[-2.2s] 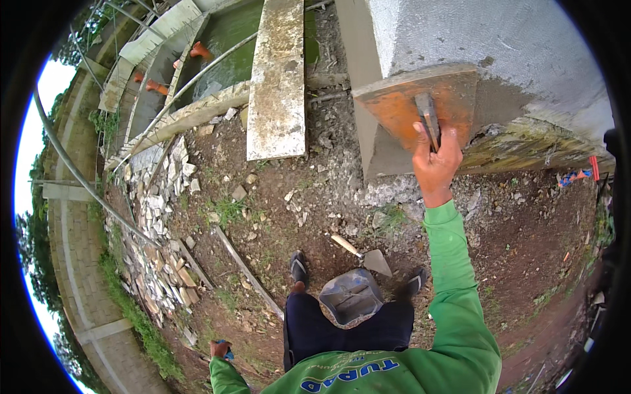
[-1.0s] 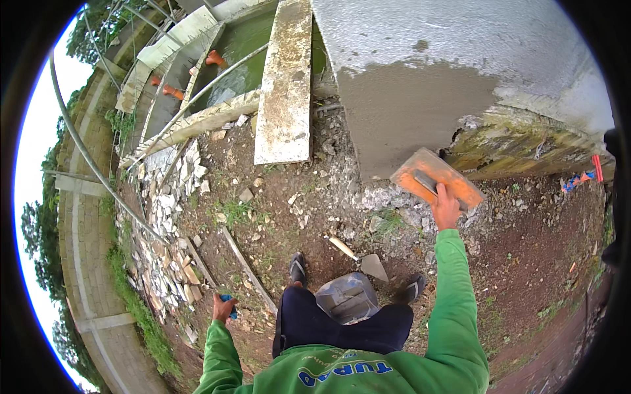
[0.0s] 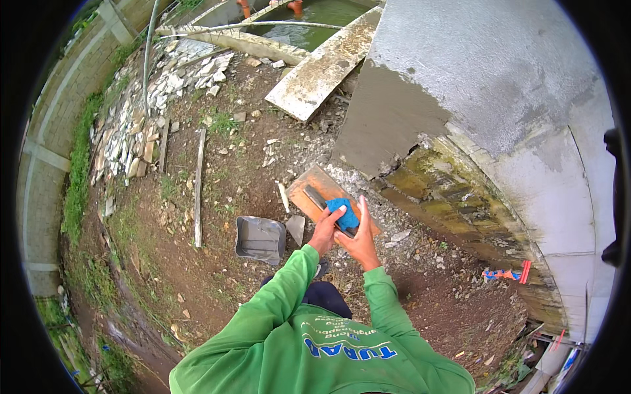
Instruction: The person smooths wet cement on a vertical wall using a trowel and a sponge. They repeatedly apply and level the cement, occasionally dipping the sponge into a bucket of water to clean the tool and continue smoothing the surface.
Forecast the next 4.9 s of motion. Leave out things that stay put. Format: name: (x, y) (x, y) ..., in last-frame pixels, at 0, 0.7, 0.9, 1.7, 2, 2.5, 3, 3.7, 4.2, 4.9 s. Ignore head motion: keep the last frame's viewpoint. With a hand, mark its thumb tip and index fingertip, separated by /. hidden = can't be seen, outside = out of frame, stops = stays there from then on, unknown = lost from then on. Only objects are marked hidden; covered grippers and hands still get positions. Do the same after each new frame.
orange plastering float: (328, 205) (224, 270) (208, 311) (229, 321) (270, 197) (420, 146) (378, 125) (425, 134) (414, 135) (382, 116)
blue sponge: (342, 214) (363, 218) (354, 188) (398, 162) (435, 217) (472, 290) (475, 319) (468, 312) (466, 327) (467, 335)
left hand: (342, 208)/(343, 204) (226, 271)/(217, 263) (203, 312)/(187, 309) (220, 317)/(212, 320) (269, 199)/(264, 196) (419, 156)/(414, 145) (387, 132)/(381, 126) (422, 142)/(420, 132) (414, 142)/(408, 136) (384, 128)/(377, 122)
right hand: (340, 228)/(353, 201) (360, 213)/(358, 206) (347, 187)/(350, 191) (397, 155)/(399, 164) (422, 122)/(424, 134) (468, 287)/(469, 289) (473, 310)/(474, 311) (465, 307)/(465, 307) (461, 317)/(462, 319) (463, 325)/(463, 326)

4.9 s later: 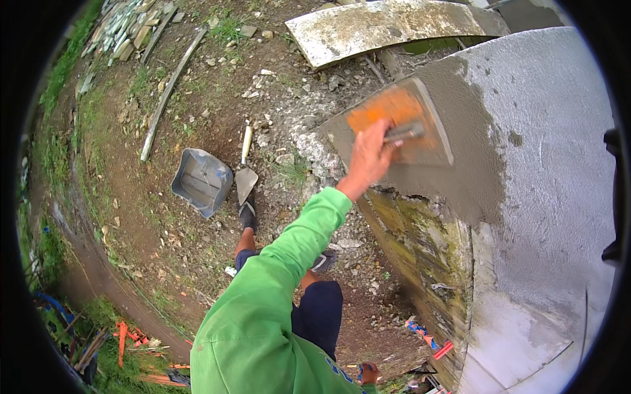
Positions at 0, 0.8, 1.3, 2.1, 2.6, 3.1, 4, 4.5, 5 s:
orange plastering float: (402, 126) (421, 145) (427, 154) (397, 155) (409, 161) (381, 149) (409, 173) (405, 165) (447, 183)
blue sponge: (360, 373) (360, 364) (359, 361) (351, 362) (347, 357) (352, 352) (351, 370) (348, 368) (355, 365)
left hand: (395, 143)/(390, 129) (417, 163)/(408, 149) (419, 166)/(417, 152) (390, 166)/(393, 152) (403, 174)/(400, 160) (382, 160)/(376, 147) (407, 186)/(400, 176) (399, 152)/(395, 153) (441, 184)/(433, 178)
right hand: (361, 363)/(360, 363) (360, 353)/(360, 353) (358, 352)/(359, 351) (351, 352)/(351, 352) (348, 349)/(348, 348) (352, 344)/(352, 344) (352, 360)/(351, 359) (348, 354)/(347, 354) (354, 352)/(353, 352)

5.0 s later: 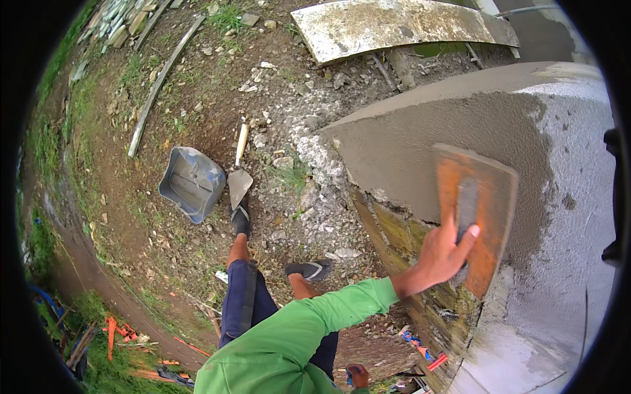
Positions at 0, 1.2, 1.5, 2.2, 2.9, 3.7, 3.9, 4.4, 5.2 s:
orange plastering float: (473, 217) (426, 195) (455, 149) (496, 187) (420, 185) (411, 189) (458, 190) (441, 171) (138, 260)
blue sponge: (350, 378) (358, 367) (365, 365) (365, 369) (370, 362) (366, 367) (351, 373) (380, 336) (199, 167)
left hand: (468, 219)/(458, 208) (433, 183)/(428, 175) (459, 138)/(451, 131) (482, 194)/(470, 180) (416, 174)/(415, 174) (406, 174)/(407, 182) (452, 185)/(449, 187) (427, 155)/(430, 166) (140, 261)/(135, 261)
right hand: (349, 365)/(348, 365) (357, 356)/(356, 356) (365, 356)/(364, 354) (364, 358)/(363, 357) (368, 354)/(367, 353) (364, 358)/(364, 357) (351, 362)/(351, 362) (375, 329)/(375, 324) (196, 176)/(201, 164)

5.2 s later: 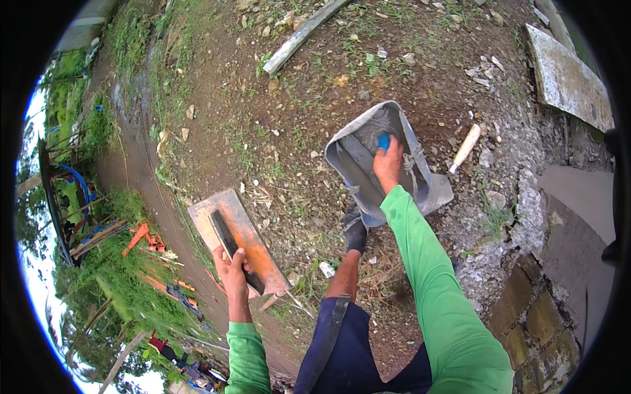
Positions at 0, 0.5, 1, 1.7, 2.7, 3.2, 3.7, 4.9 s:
orange plastering float: (238, 246) (289, 158) (421, 139) (450, 207) hidden hidden hidden (567, 272)
blue sponge: (385, 142) (300, 170) (467, 155) (535, 277) (479, 324) hidden hidden hidden
left hand: (242, 250)/(231, 245) (279, 153)/(281, 149) (407, 122)/(411, 122) (445, 195)/(448, 200) (591, 316)/(592, 305) unknown
right hand: (376, 153)/(388, 139) (301, 165)/(295, 154) (457, 139)/(441, 134) (543, 272)/(541, 260) (473, 335)/(479, 322) (462, 334)/(468, 322) (458, 331)/(463, 320) (453, 343)/(456, 330)

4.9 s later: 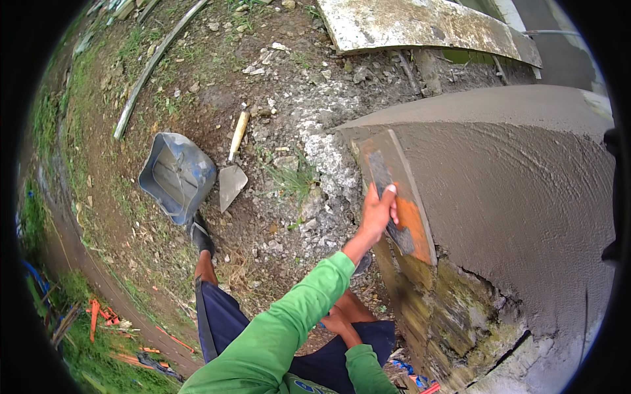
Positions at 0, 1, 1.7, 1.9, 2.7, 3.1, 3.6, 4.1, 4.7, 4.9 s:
orange plastering float: (397, 197) (438, 197) (396, 213) (408, 169) (403, 164) (397, 166) (371, 173) (393, 205) (388, 163) (370, 189)
left hand: (398, 183)/(397, 184) (428, 197)/(422, 178) (395, 196)/(394, 190) (409, 172)/(405, 169) (405, 163)/(402, 161) (396, 164)/(393, 156) (369, 163)/(369, 165) (385, 184)/(387, 184) (387, 166)/(384, 167) (365, 173)/(363, 176)
right hand: (311, 314)/(315, 301) (311, 324)/(313, 307) (303, 319)/(303, 304) (305, 316)/(303, 304) (304, 319)/(300, 304) (301, 321)/(298, 305) (303, 324)/(299, 310) (306, 325)/(303, 311) (302, 324)/(298, 311) (300, 311)/(299, 300)

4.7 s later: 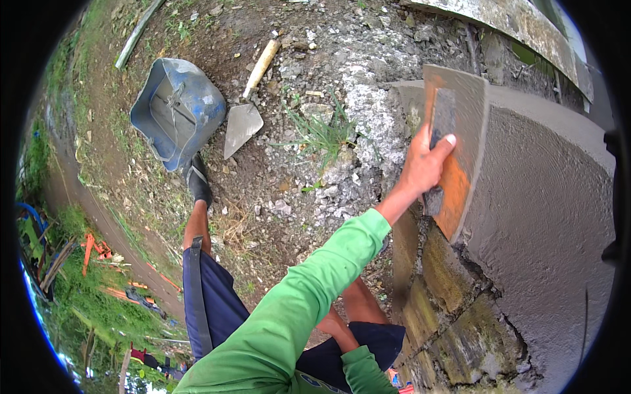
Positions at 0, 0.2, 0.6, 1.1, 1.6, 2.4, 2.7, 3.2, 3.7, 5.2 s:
orange plastering float: (454, 148) (419, 172) (172, 148) (112, 192) (146, 164) (340, 205) (313, 213) (493, 193) (455, 155) (450, 164)
blue sponge: hidden (311, 318) (290, 227) (191, 100) (190, 138) (347, 235) (345, 213) (299, 265) (303, 259) (305, 261)
left hand: (452, 151)/(445, 151) (418, 150)/(413, 153) (157, 141)/(161, 144) (99, 191)/(103, 193) (131, 158)/(138, 160) (324, 189)/(336, 190) (299, 189)/(311, 193) (470, 194)/(458, 173) (445, 146)/(437, 138) (442, 157)/(435, 157)
right hand: (299, 312)/(297, 295) (298, 296)/(300, 281) (280, 225)/(290, 213) (188, 110)/(200, 92) (179, 137)/(186, 126) (351, 224)/(342, 228) (353, 198)/(347, 189) (298, 266)/(300, 264) (307, 265)/(306, 257) (306, 265)/(307, 255)

